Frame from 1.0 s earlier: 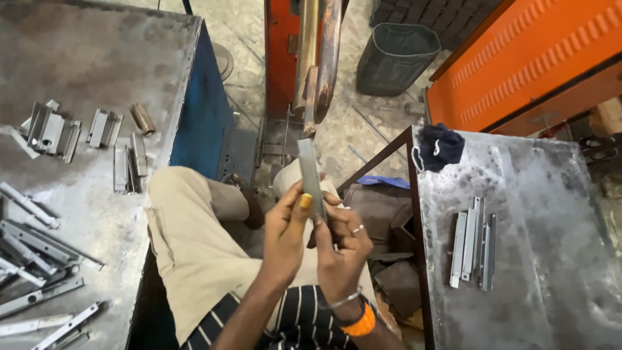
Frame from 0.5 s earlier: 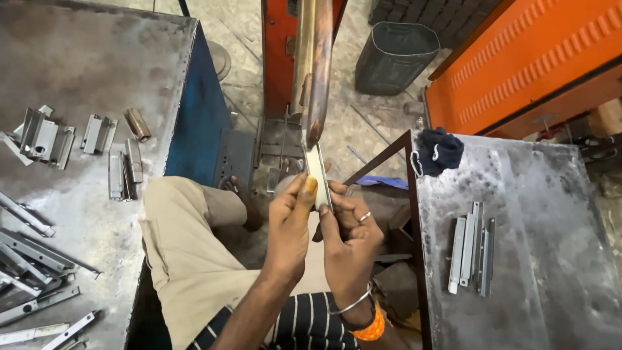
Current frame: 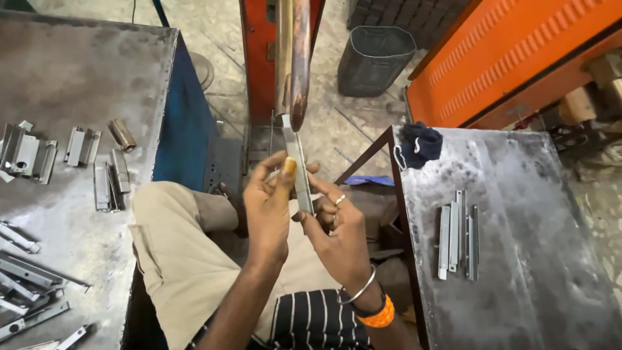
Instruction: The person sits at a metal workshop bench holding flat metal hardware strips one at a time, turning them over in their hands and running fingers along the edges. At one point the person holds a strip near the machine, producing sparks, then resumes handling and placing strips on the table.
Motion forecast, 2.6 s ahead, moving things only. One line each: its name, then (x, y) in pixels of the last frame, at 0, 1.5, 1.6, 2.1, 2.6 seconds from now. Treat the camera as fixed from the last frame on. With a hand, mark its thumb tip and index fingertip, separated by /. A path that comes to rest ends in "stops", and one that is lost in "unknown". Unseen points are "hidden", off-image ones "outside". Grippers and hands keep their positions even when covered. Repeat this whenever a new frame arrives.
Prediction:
grey metal channel strip: (297, 167) (284, 192) (284, 193) (285, 199) (287, 197)
left hand: (288, 164)/(296, 158) (289, 238)/(277, 204) (288, 241)/(279, 206) (289, 228)/(293, 208) (288, 225)/(297, 208)
right hand: (303, 211)/(308, 173) (299, 236)/(305, 225) (297, 238)/(304, 223) (297, 241)/(306, 238) (299, 235)/(307, 237)

